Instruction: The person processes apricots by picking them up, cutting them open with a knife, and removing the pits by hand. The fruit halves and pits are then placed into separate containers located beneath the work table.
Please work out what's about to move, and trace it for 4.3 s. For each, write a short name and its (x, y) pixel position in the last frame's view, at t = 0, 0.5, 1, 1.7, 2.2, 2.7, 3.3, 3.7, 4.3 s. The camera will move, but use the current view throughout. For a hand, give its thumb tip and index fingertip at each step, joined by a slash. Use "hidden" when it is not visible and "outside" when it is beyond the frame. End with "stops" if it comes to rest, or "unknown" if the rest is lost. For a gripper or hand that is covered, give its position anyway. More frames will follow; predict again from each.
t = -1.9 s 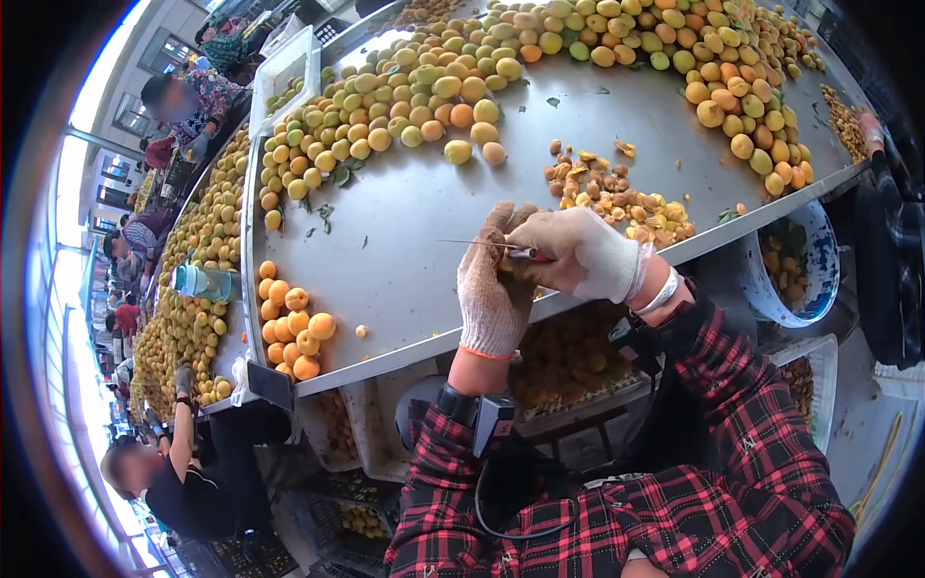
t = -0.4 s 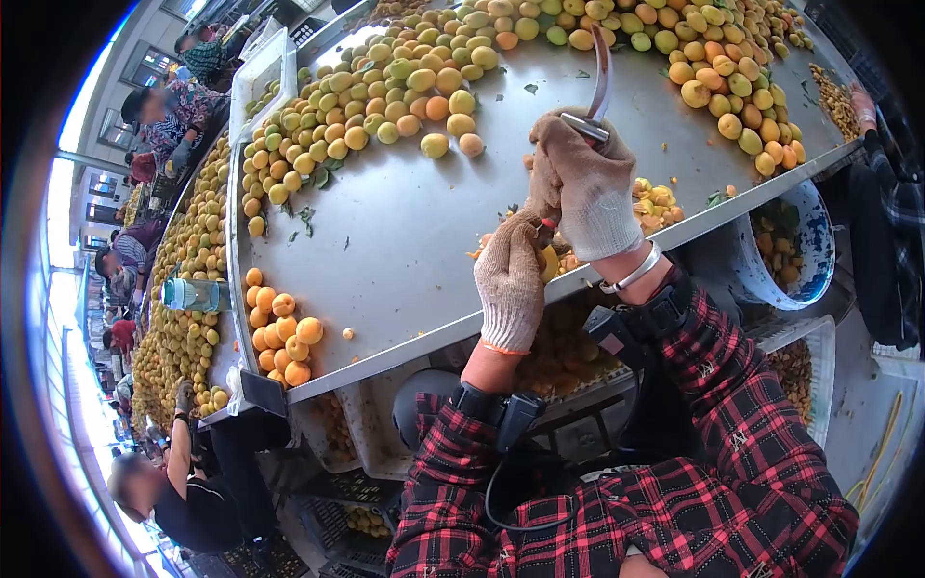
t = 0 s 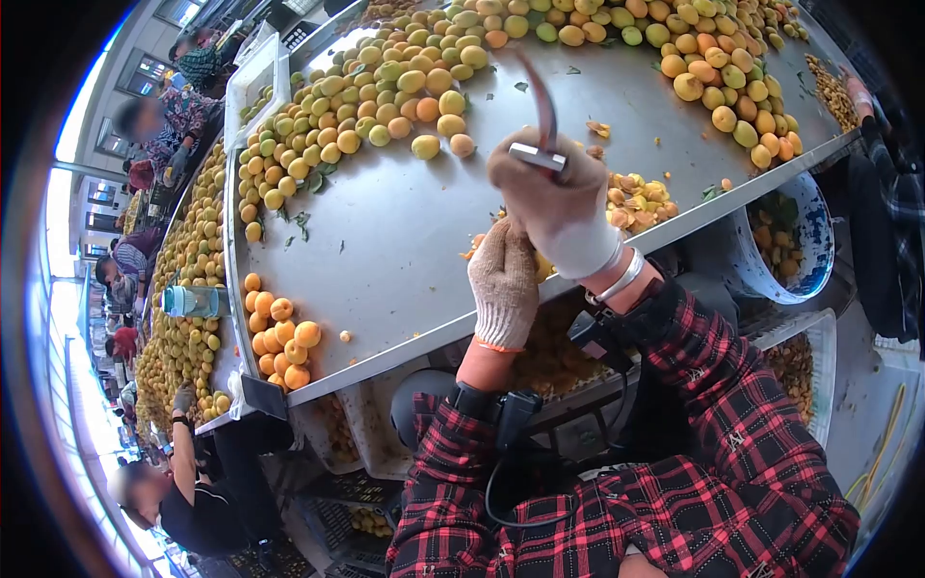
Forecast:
curved knife with red handle: (543, 149) (552, 137) (565, 131) (493, 215) (520, 187) (553, 134) (568, 117) (587, 113) (508, 193)
yellow apricot: (542, 266) (544, 279) (539, 276) (492, 230) (483, 239) hidden hidden hidden hidden
pale orange apricot: (462, 144) (462, 144) (462, 144) (462, 144) (462, 144) (462, 144) (472, 150) (536, 197) (475, 196)
left hand: (519, 231)/(527, 223) (543, 256)/(532, 241) (533, 237)/(534, 225) (470, 231)/(478, 211) (458, 230)/(471, 209) (500, 233)/(496, 207) (474, 150)/(468, 139) (543, 211)/(536, 190) (479, 206)/(470, 174)
right hand: (498, 159)/(501, 153) (513, 154)/(503, 163) (524, 153)/(510, 163) (489, 240)/(499, 213) (495, 212)/(492, 208) (550, 156)/(557, 155) (568, 130)/(563, 149) (585, 121)/(575, 142) (521, 215)/(525, 223)

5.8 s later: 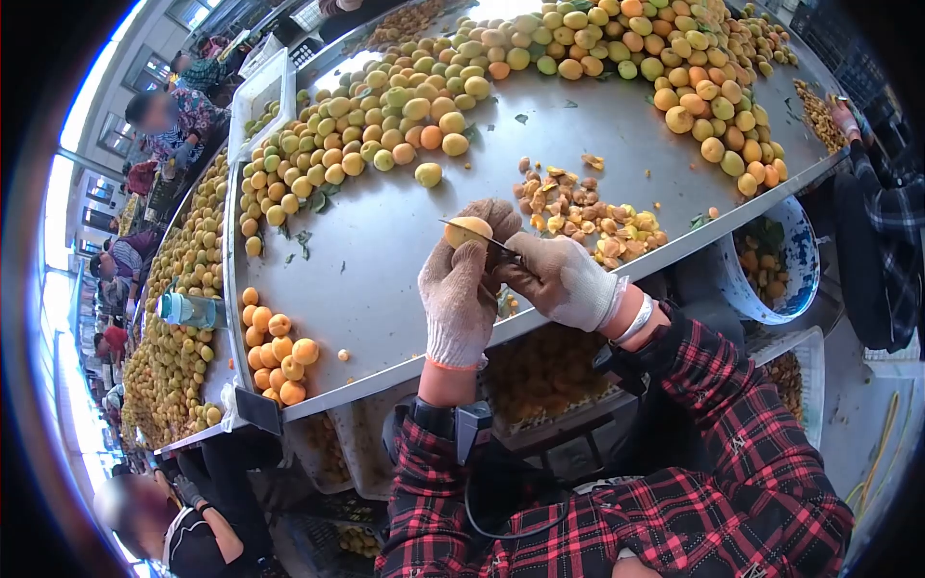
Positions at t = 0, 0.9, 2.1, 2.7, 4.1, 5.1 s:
curved knife with red handle: (499, 246) (510, 262) (477, 247) (503, 216) (569, 149) (539, 176)
pale orange apricot: (467, 233) (482, 248) (398, 256) hidden (542, 187) (436, 276)
left hand: (480, 241)/(478, 204) (489, 257)/(483, 218) (422, 253)/(407, 228) (506, 275)/(486, 217) (378, 150)/(386, 135) (425, 270)/(440, 241)
right hand: (501, 277)/(510, 260) (504, 280)/(513, 263) (474, 262)/(474, 271) (494, 243)/(490, 248) (555, 167)/(525, 180) (537, 210)/(504, 195)

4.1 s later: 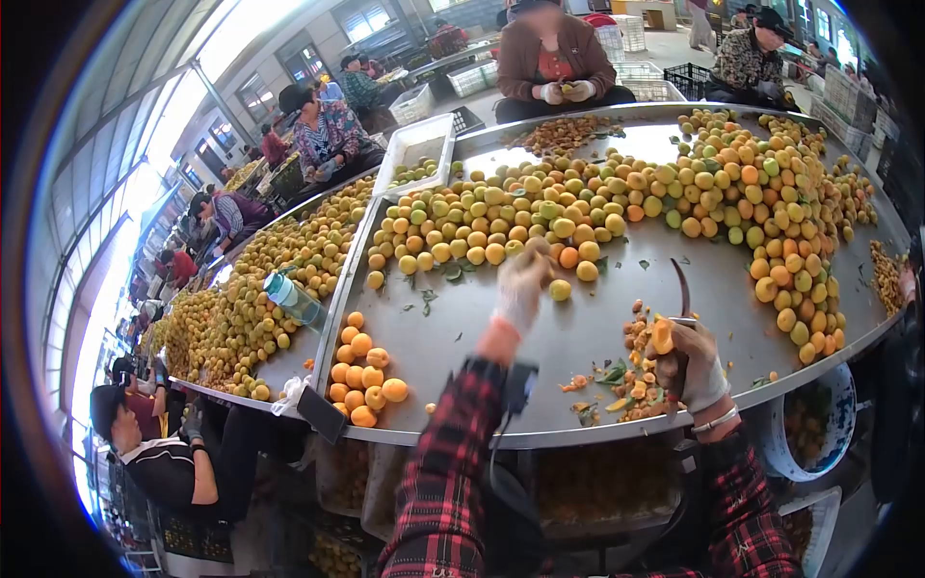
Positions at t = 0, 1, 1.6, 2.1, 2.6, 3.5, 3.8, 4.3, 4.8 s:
curved knife with red handle: (685, 314) (662, 329) (669, 334) (674, 344) (685, 356) (655, 421) (631, 408) (696, 373) (719, 354)
pale orange apricot: (661, 337) (564, 377) (573, 397) (573, 401) (588, 418) (571, 432) (589, 430) (601, 422) (628, 437)
left hand: (541, 262)/(550, 251) (560, 370)/(572, 352) (570, 391)/(581, 372) (571, 398)/(583, 370) (579, 415)/(595, 380) (551, 418)/(577, 391) (571, 414)/(592, 389) (588, 403)/(610, 387) (618, 414)/(638, 402)
right hand: (674, 325)/(649, 328) (655, 353)/(633, 335) (664, 343)/(636, 339) (672, 355)/(640, 348) (686, 372)/(648, 363) (646, 433)/(630, 435) (612, 421)/(609, 401) (658, 385)/(648, 393) (690, 346)/(678, 358)

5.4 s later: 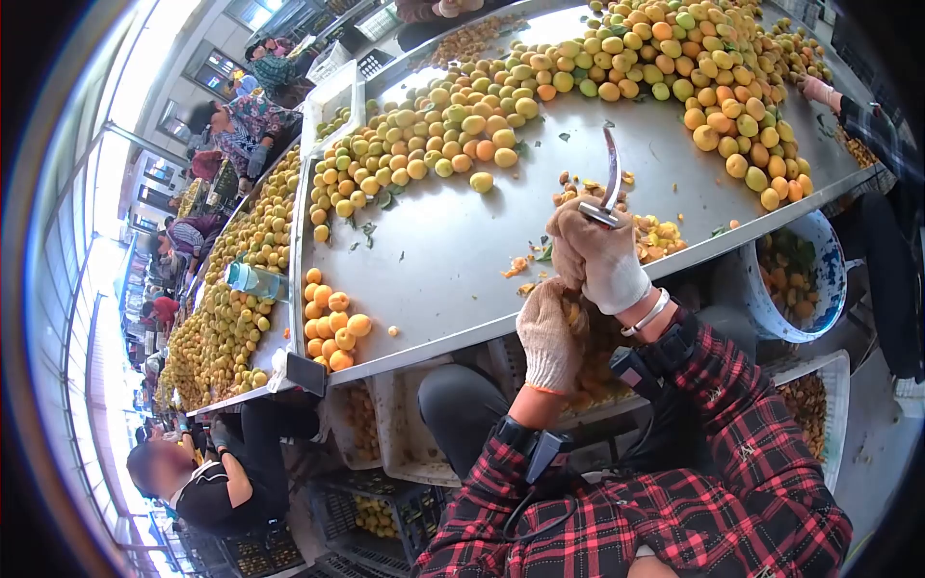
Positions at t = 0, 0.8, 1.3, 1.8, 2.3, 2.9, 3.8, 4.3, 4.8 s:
curved knife with red handle: (604, 210) (624, 198) (559, 232) (565, 235) (572, 231) (567, 232) (581, 232) (555, 249) (585, 184)
left hand: (572, 296)/(565, 284) (556, 295)/(569, 289) (529, 273)/(516, 226) (529, 259)/(510, 209) (546, 259)/(539, 216) (542, 252)/(535, 209) (542, 249)/(531, 207) (491, 252)/(484, 222) (251, 365)/(255, 360)
right hand: (561, 217)/(555, 234) (580, 207)/(571, 222) (535, 243)/(534, 270) (539, 253)/(528, 269) (546, 263)/(541, 269) (543, 257)/(535, 265) (546, 253)/(533, 240) (535, 279)/(523, 266) (565, 207)/(569, 210)

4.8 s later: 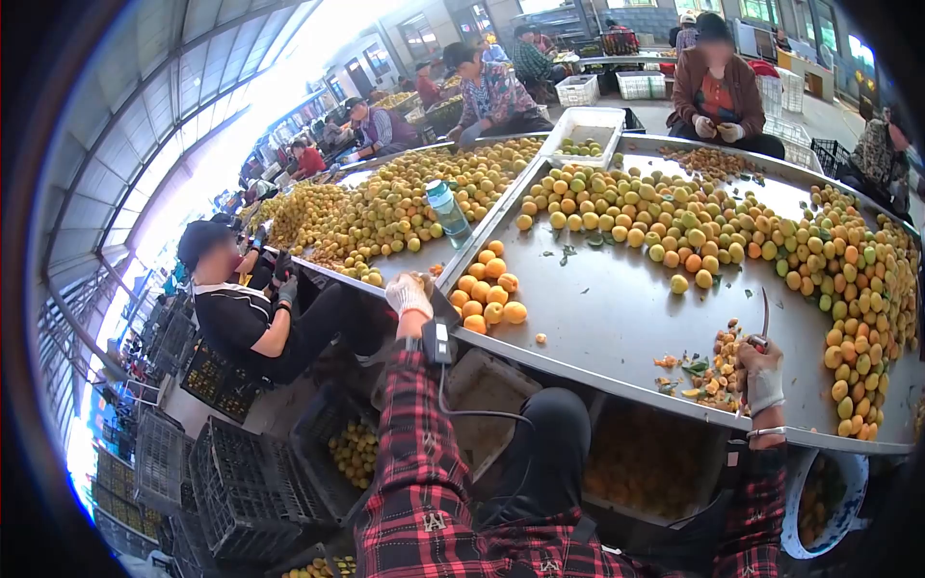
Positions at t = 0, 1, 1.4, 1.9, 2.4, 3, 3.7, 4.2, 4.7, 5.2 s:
curved knife with red handle: (762, 335) (770, 329) (783, 326) (779, 324) (763, 328) (703, 363) (705, 368) stops
yellow-green apricot: (678, 285) (678, 285) (678, 285) (678, 285) (702, 302) (686, 354) (693, 355) (698, 360) (695, 353) (694, 351)
left hand: (416, 266)/(422, 265) (662, 447)/(671, 439) (669, 462)/(682, 449) (672, 302)/(666, 272) (703, 310)/(705, 294) (690, 349)/(696, 342) (697, 346)/(699, 336) (710, 368)/(712, 350) (697, 350)/(708, 346) (696, 357)/(703, 339)
right hand: (742, 342)/(742, 345) (765, 339)/(761, 334) (784, 330)/(774, 327) (790, 327)/(768, 330) (767, 331)/(751, 344) (704, 378)/(703, 383) (701, 382)/(697, 381) (698, 385)/(704, 381) (691, 386)/(700, 380) (689, 382)/(696, 371)

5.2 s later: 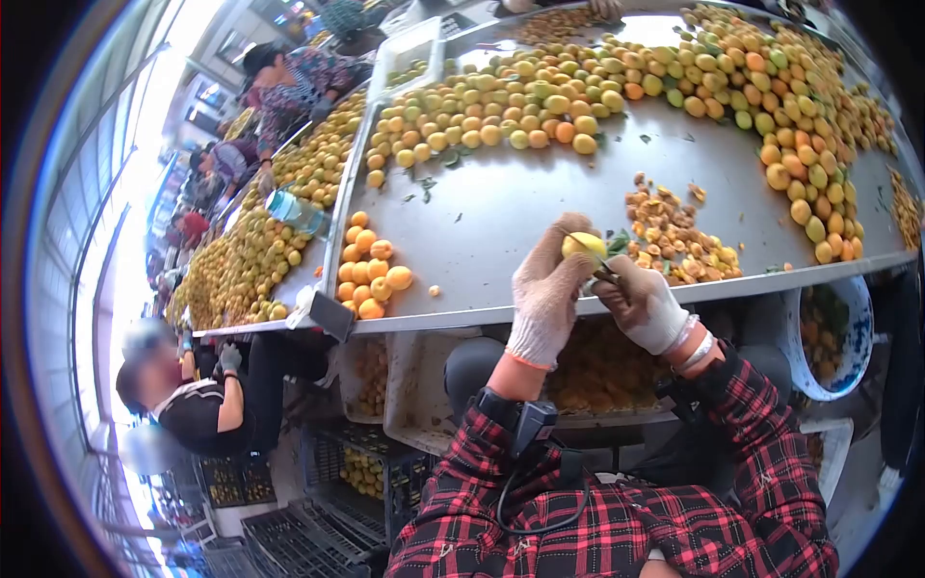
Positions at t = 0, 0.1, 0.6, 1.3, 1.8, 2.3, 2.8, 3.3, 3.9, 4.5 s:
curved knife with red handle: (603, 266) (601, 262) (592, 248) (640, 226) (671, 218) (656, 229) (671, 219) (661, 223) (707, 199) (693, 217)
yellow-green apricot: (584, 249) (585, 248) (586, 247) (609, 252) (648, 237) (633, 243) (612, 245) (620, 259) (624, 300) (634, 307)
left hand: (587, 258)/(590, 228) (587, 258)/(599, 237) (602, 254)/(590, 221) (616, 266)/(603, 209) (662, 251)/(647, 211) (621, 225)/(635, 211) (564, 211)/(616, 212) (602, 266)/(628, 249) (598, 264)/(620, 261) (610, 269)/(629, 283)
right hand: (596, 287)/(600, 270) (597, 286)/(602, 268) (593, 282)/(595, 270) (636, 247)/(630, 255) (653, 216)/(638, 248) (635, 231)/(634, 233) (649, 233)/(634, 236) (638, 255)/(618, 246) (677, 194)/(664, 209) (655, 216)/(647, 227)

